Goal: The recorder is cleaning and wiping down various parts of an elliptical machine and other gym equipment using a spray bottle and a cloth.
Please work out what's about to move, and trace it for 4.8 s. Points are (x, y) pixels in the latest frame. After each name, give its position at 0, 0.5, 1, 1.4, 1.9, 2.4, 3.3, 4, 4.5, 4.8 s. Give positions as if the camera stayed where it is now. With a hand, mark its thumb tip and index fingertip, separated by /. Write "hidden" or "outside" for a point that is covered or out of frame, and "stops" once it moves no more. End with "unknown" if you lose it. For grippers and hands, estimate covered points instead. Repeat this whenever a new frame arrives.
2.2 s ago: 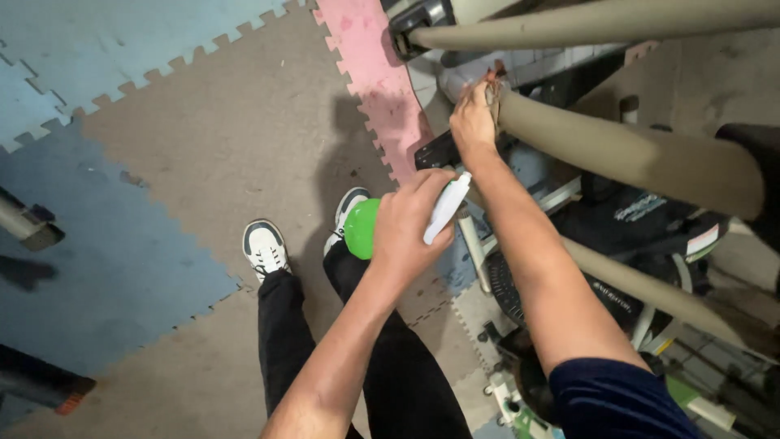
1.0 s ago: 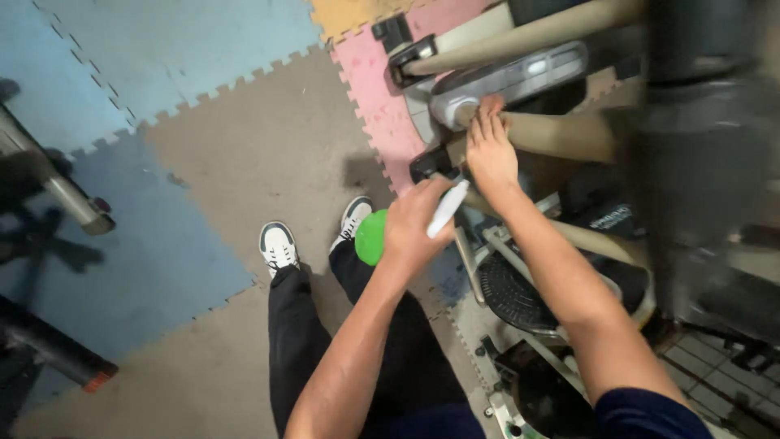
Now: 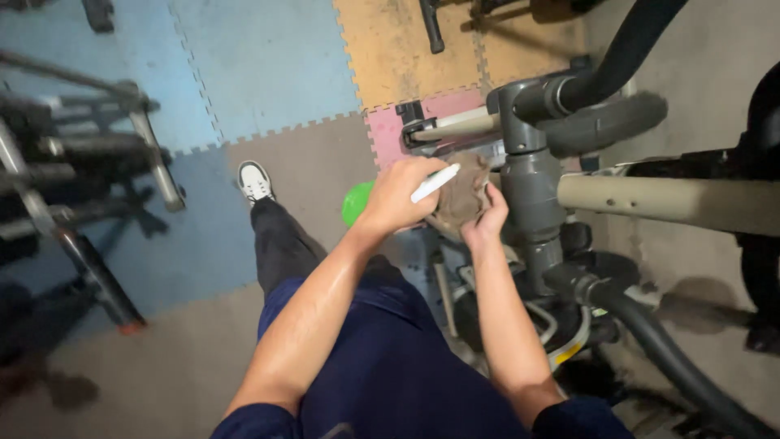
green spray bottle with white nozzle: (425, 189) (400, 117) (445, 109) (423, 76) (398, 58) (382, 75) (391, 94) (394, 93) (386, 96) (378, 102)
brown cleaning cloth: (463, 195) (426, 179) (400, 194) (472, 89) (453, 134) (435, 142) (419, 142) (435, 133) (414, 109) (415, 134)
left hand: (433, 192)/(447, 170) (402, 130)/(431, 102) (445, 117)/(461, 97) (428, 80)/(442, 69) (402, 62)/(417, 56) (384, 77)/(400, 74) (394, 96)/(404, 88) (395, 95)/(407, 88) (387, 97)/(399, 91) (378, 104)/(389, 98)
right hand: (489, 186)/(471, 173) (427, 177)/(442, 169) (402, 195)/(418, 194) (454, 104)/(466, 83) (437, 120)/(445, 119) (419, 136)/(424, 138) (408, 132)/(420, 125) (422, 127)/(432, 117) (407, 119)/(417, 109) (396, 128)/(407, 121)

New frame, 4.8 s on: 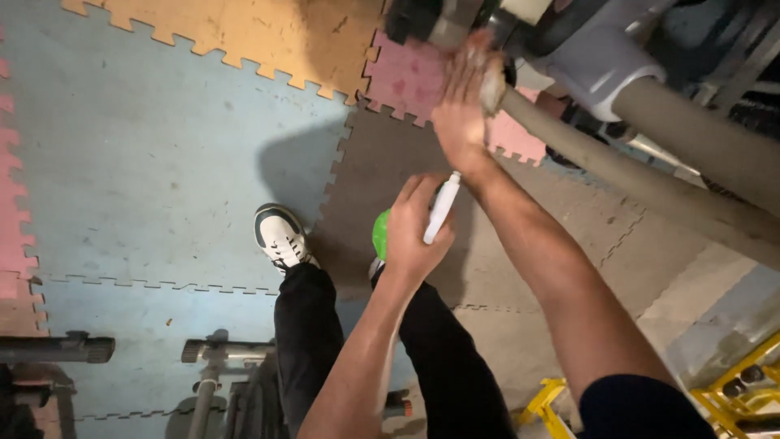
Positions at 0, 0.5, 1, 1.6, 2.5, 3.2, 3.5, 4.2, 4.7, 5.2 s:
green spray bottle with white nozzle: (439, 213) (430, 210) (429, 202) (397, 178) (414, 60) outside outside outside outside (439, 2)
brown cleaning cloth: (489, 73) (498, 44) (511, 30) (433, 55) outside outside (450, 24) (445, 39) (447, 43) outside
left hand: (442, 213)/(445, 177) (434, 209)/(438, 171) (435, 201)/(440, 162) (400, 179)/(408, 135) (419, 62)/(429, 8) outside outside (452, 4)/outside (450, 1)/outside (441, 9)/outside
right hand: (446, 100)/(452, 65) (461, 69)/(462, 29) (477, 46)/(489, 44) (453, 88)/(439, 50) (425, 40)/outside (440, 20)/(451, 7) (433, 34)/(434, 29) (432, 43)/(441, 49) (437, 47)/(438, 51) (420, 18)/outside

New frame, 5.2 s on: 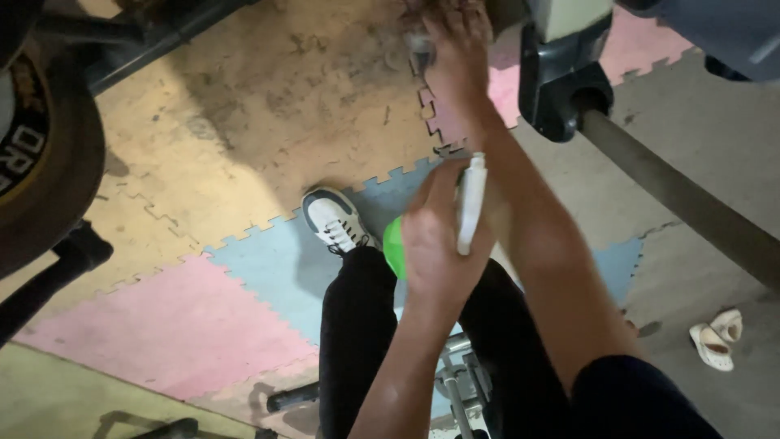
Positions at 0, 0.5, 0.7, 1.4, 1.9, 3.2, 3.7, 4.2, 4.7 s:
green spray bottle with white nozzle: (468, 211) (467, 222) (467, 229) (450, 353) hidden hidden hidden hidden hidden
brown cleaning cloth: (427, 30) (430, 23) (446, 40) (445, 145) hidden hidden hidden hidden hidden
left hand: (474, 206)/(467, 155) (471, 213)/(465, 168) (474, 224)/(466, 178) (469, 338)/(447, 288) unknown
right hand: (445, 45)/(432, 1) (437, 51)/(436, 27) (432, 67)/(428, 37) (446, 169)/(446, 127) (473, 367)/(469, 297) unknown

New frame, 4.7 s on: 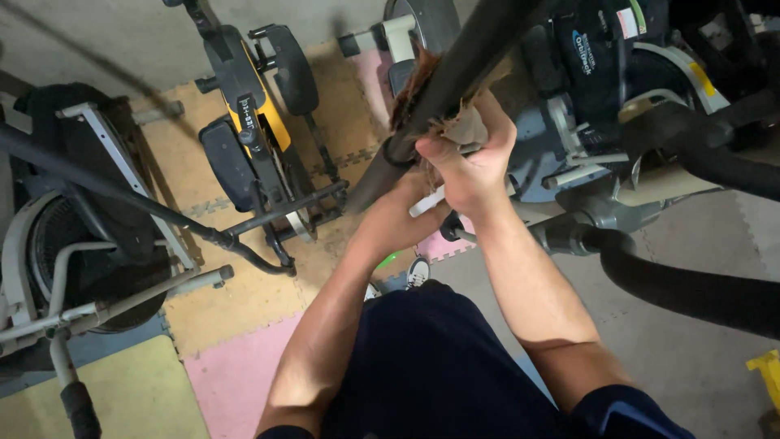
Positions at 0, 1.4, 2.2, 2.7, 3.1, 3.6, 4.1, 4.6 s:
green spray bottle with white nozzle: (423, 206) (459, 196) (534, 127) (550, 123) (592, 100) (608, 106) (635, 69) (607, 93)
brown cleaning cloth: (445, 116) (539, 156) (520, 183) (574, 153) (583, 150) (575, 173) (527, 204) hidden
left hand: (443, 209)/(443, 183) (478, 194)/(484, 179) (546, 137)/(551, 126) (558, 147)/(566, 140) (595, 126)/(599, 125) (607, 127)/(637, 129) (642, 85)/(654, 96) (609, 112)/(621, 117)
right hand: (419, 147)/(433, 91) (527, 173)/(535, 156) (514, 199)/(533, 186) (555, 167)/(596, 140) (568, 160)/(578, 149) (601, 179)/(591, 183) (535, 216)/(543, 220) (528, 202)/(538, 212)

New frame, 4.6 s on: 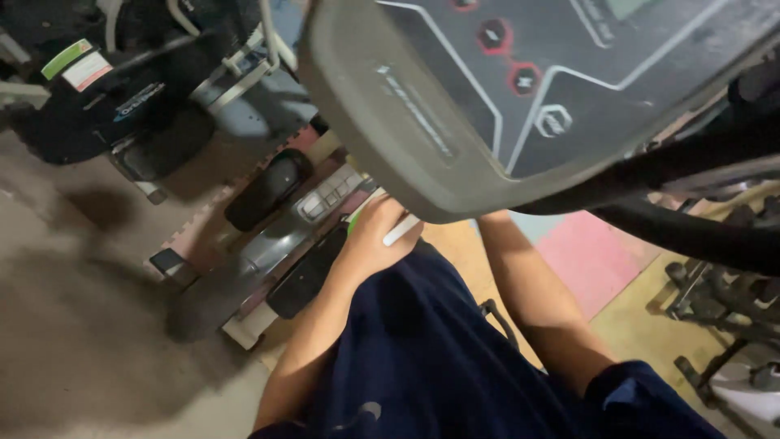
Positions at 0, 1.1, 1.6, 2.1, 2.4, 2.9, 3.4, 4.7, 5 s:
green spray bottle with white nozzle: (397, 232) (439, 209) (378, 248) (370, 260) (389, 244) (402, 253) (430, 250) (597, 311) (717, 336)
brown cleaning cloth: hidden (422, 240) (445, 184) hidden hidden hidden (534, 207) (695, 261) outside
left hand: (419, 221)/(421, 208) (450, 206)/(444, 199) (395, 238)/(400, 220) (387, 250)/(394, 232) (407, 236)/(412, 219) (423, 242)/(425, 223) (454, 247)/(458, 229) (640, 316)/(662, 289) outside
right hand: (448, 191)/(448, 172) (426, 250)/(428, 225) (452, 210)/(468, 186) (439, 126)/(452, 110) (428, 175)/(442, 153) (443, 159)/(447, 135) (528, 220)/(540, 198) (670, 258)/(758, 248) outside

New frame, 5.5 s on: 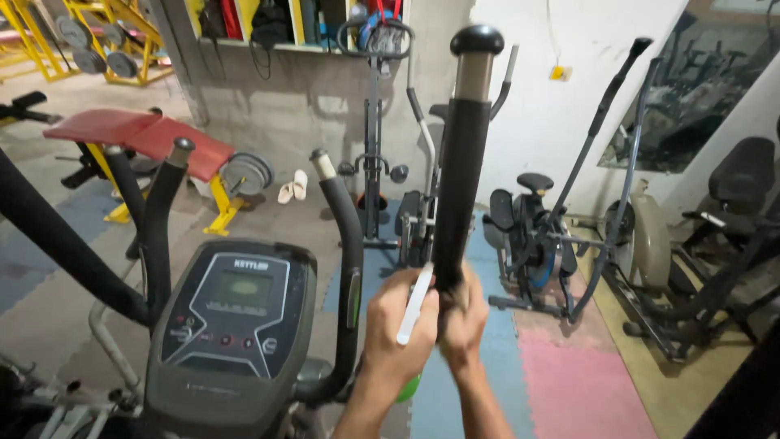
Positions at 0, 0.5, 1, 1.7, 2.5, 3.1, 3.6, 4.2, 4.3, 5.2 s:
green spray bottle with white nozzle: (412, 313) (412, 299) (358, 385) (305, 352) (308, 343) outside outside outside outside outside
brown cleaning cloth: (455, 296) (471, 240) (433, 310) (332, 211) (340, 198) (360, 325) (320, 416) (348, 368) (354, 368) (314, 423)
left hand: (428, 291)/(427, 274) (426, 278)/(427, 261) (369, 358)/(370, 342) (325, 311)/(320, 305) (328, 309)/(325, 303) (326, 414)/(325, 402) outside outside outside outside
right hand: (454, 289)/(456, 249) (475, 256)/(477, 212) (430, 309)/(443, 286) (333, 212)/(350, 177) (337, 191)/(336, 186) (339, 342)/(373, 308) (322, 423)/(329, 408) (285, 411)/(293, 386) (289, 412)/(300, 391) (323, 404)/(314, 386)

